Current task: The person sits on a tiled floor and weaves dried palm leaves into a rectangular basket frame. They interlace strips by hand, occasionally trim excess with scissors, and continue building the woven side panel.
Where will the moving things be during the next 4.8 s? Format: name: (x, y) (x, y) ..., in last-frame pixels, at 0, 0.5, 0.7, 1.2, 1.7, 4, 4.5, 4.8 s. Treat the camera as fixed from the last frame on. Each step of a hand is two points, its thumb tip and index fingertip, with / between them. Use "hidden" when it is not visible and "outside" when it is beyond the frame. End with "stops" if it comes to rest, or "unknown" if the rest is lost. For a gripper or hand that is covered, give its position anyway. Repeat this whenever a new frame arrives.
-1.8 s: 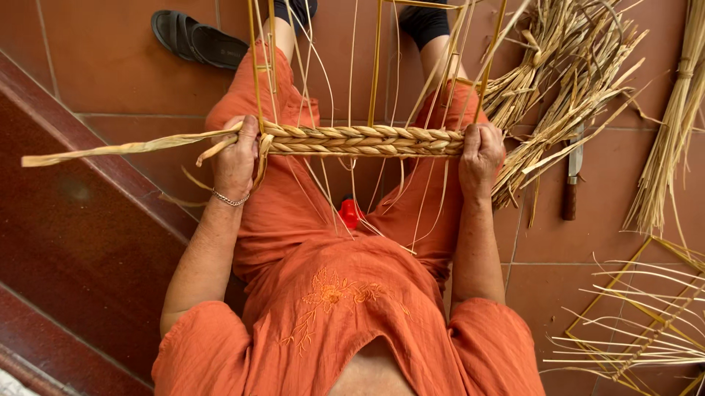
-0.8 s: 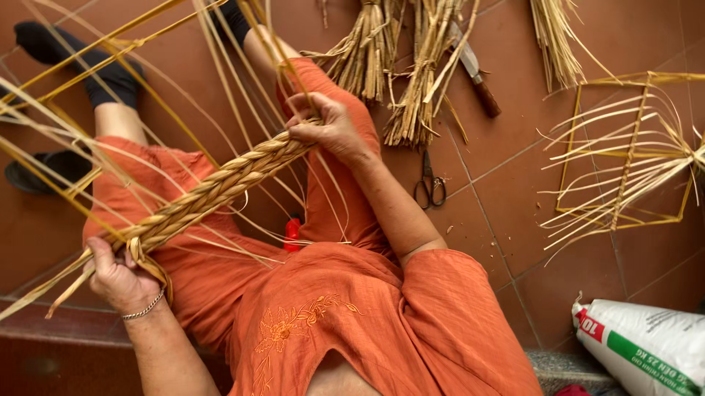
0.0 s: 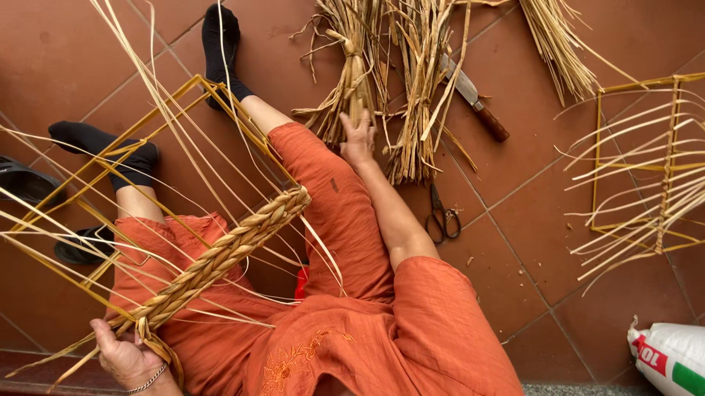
rectangular basket frame with woven panel: (215, 253) (218, 257) (221, 259) (235, 258) (251, 214) (259, 244) (234, 238) (222, 234)
tied bundle of dried palm leaves: (352, 61) (308, 69) (302, 50) stops
left hand: (89, 323)/(115, 312) (92, 325)/(113, 316) (94, 326)/(113, 318) (120, 316)/(139, 310) (147, 265)/(162, 251) unknown
right hand: (337, 130)/(338, 96) (320, 116)/(322, 113) (370, 91)/(369, 92) (382, 96)/(389, 92) (347, 62)/(347, 63) (255, 154)/(268, 145) (569, 306)/(587, 309) outside

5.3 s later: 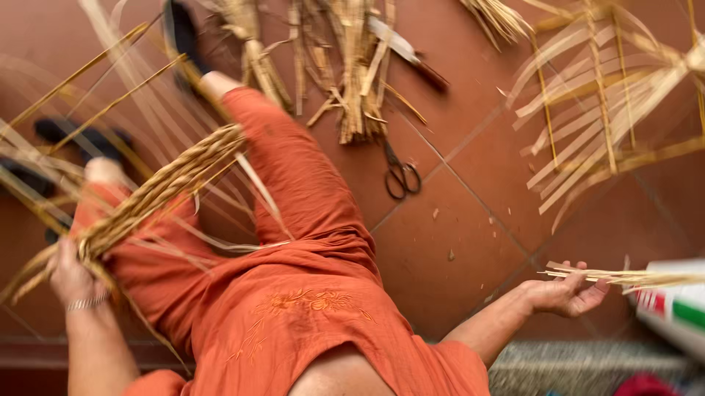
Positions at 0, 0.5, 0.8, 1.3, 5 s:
rectangular basket frame with woven panel: (160, 187) (176, 184) (145, 194) stops
small bundle of thin pale strips: (639, 278) (196, 97) (102, 163) (89, 178) (172, 145)
left hand: (60, 225)/(70, 220) (113, 236)/(128, 236) (132, 253)/(139, 254) (149, 161)/(161, 145) unknown
right hand: (586, 271)/(609, 276) (315, 121)/(313, 117) (248, 171)/(252, 162) (236, 185)/(222, 177) (249, 148)/(242, 129)

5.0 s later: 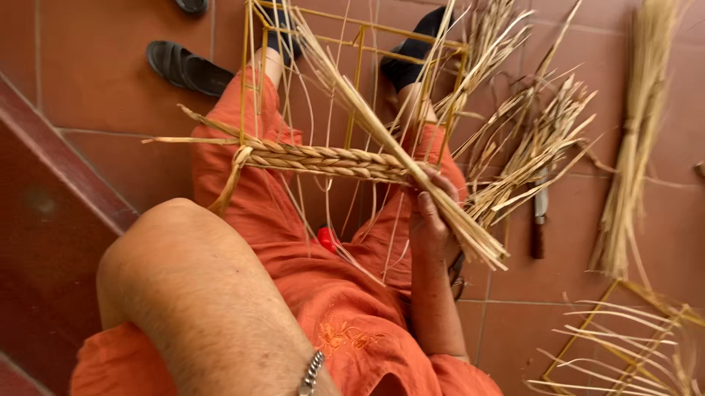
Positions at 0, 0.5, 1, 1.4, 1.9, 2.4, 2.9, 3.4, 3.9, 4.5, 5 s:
small bundle of thin pale strips: (391, 143) (395, 146) (398, 129) (374, 115) (364, 100) (360, 100) (351, 107) (498, 126) (475, 166) stops
single thin pale strip: hidden hidden hidden hidden hidden hidden (326, 91) (251, 80) (307, 95) (265, 98) (268, 119)
right hand: (426, 194)/(434, 174) (425, 193)/(433, 175) (446, 179)/(448, 163) (436, 169)/(434, 152) (389, 175)/(389, 168) (395, 128)/(405, 125) (399, 140)/(409, 144) (497, 167)/(508, 167) (465, 163)/(459, 151) (427, 153)/(429, 140) (431, 143)/(424, 134)

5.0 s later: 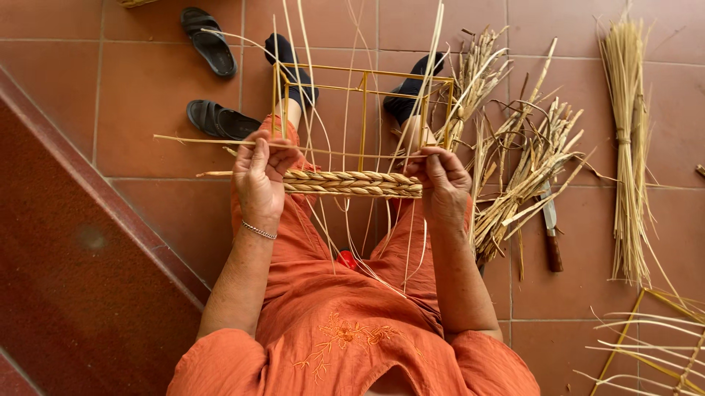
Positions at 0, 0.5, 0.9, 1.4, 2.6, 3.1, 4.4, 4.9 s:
rectangular basket frame with woven panel: (358, 180) (358, 180) (363, 183) (358, 181) (362, 175) (349, 179) (369, 175) (372, 181)
single thin pale strip: (292, 147) (255, 136) (188, 186) (215, 173) (313, 192) (292, 191) (304, 174) (303, 188)
left hand: (261, 138)/(267, 133) (288, 146)/(291, 134) (216, 193)/(219, 182) (257, 235)/(260, 227) (310, 190)/(309, 179) (295, 166)/(294, 164) (304, 155)/(318, 156) (300, 165)/(305, 169)
right hand: (434, 157)/(427, 150) (407, 170)/(402, 161) (319, 192)/(310, 181) (280, 170)/(284, 169) (292, 163)/(290, 156) (290, 147)/(288, 142) (315, 146)/(318, 129) (319, 159)/(325, 143)

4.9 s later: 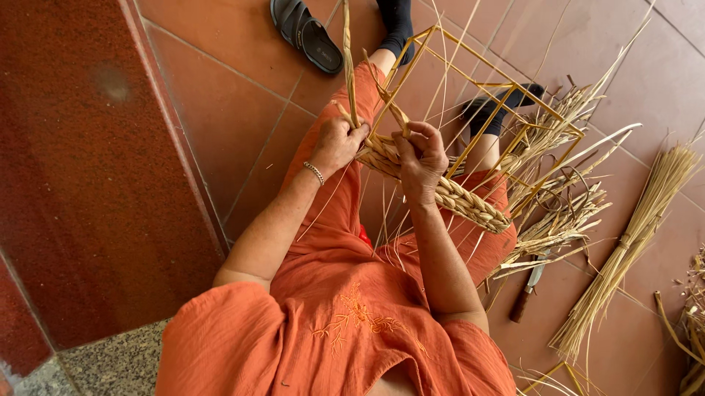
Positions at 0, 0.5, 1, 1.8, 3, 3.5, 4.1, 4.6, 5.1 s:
single thin pale strip: (358, 148) (356, 151) (352, 153) (350, 151) (349, 161) (349, 157) (345, 162) stops
left hand: (368, 126)/(369, 131) (373, 131)/(369, 120) (385, 134)/(384, 129) (381, 128)/(379, 113) (382, 130)/(402, 88) (387, 137)/(402, 141) (403, 148)/(398, 143) (386, 136)/(399, 131) (381, 122)/(386, 123)
right hand: (399, 134)/(413, 121) (402, 161)/(406, 140) (381, 196)/(379, 189) (380, 154)/(383, 136) (381, 176)/(402, 170) (415, 165)/(414, 155) (422, 157)/(422, 154) (506, 182)/(517, 177) (571, 177)/(583, 177)

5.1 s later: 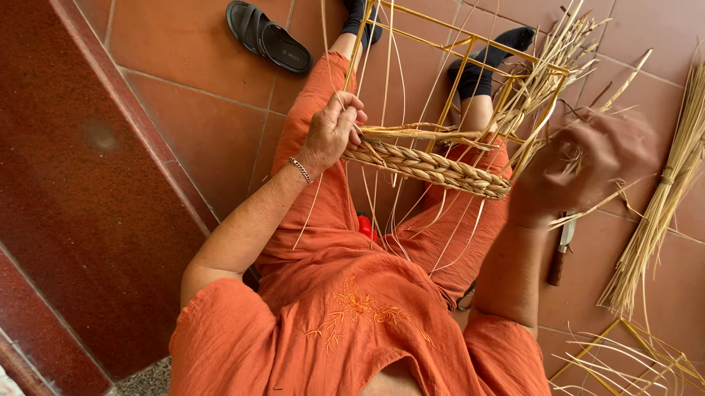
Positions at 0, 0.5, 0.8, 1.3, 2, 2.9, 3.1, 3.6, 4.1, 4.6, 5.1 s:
rectangular basket frame with woven panel: (427, 160) (431, 163) (435, 168) (420, 161) (421, 164) (382, 155) (374, 156) (357, 156) (367, 152) (407, 156) (407, 156)
single thin pale strip: (328, 160) (326, 164) (326, 166) (313, 162) (316, 163) (291, 151) (286, 148) (273, 142) (285, 141) (322, 146) (322, 146)
single thick dried palm leaf: hidden hidden hidden hidden hidden (569, 218) (569, 218) (557, 219) (574, 214) (557, 197) (506, 184)
left hand: (355, 111)/(360, 110) (365, 137)/(361, 128) (369, 122)/(369, 106) (361, 113)/(352, 121) (366, 115)/(365, 102) (331, 115)/(336, 99) (324, 113)/(328, 96) (309, 112)/(310, 93) (320, 105)/(317, 78) (450, 202)/(460, 176) (414, 177)/(418, 171)
right hand: (558, 123)/(570, 120) (378, 136)/(394, 135) (383, 139)/(398, 140) (365, 201)/(366, 203) (367, 216)/(365, 228) (517, 205)/(507, 207) (531, 212)/(529, 211) (529, 228)/(514, 237) (531, 221)/(532, 223) (479, 193)/(479, 185) (485, 175)/(474, 169)

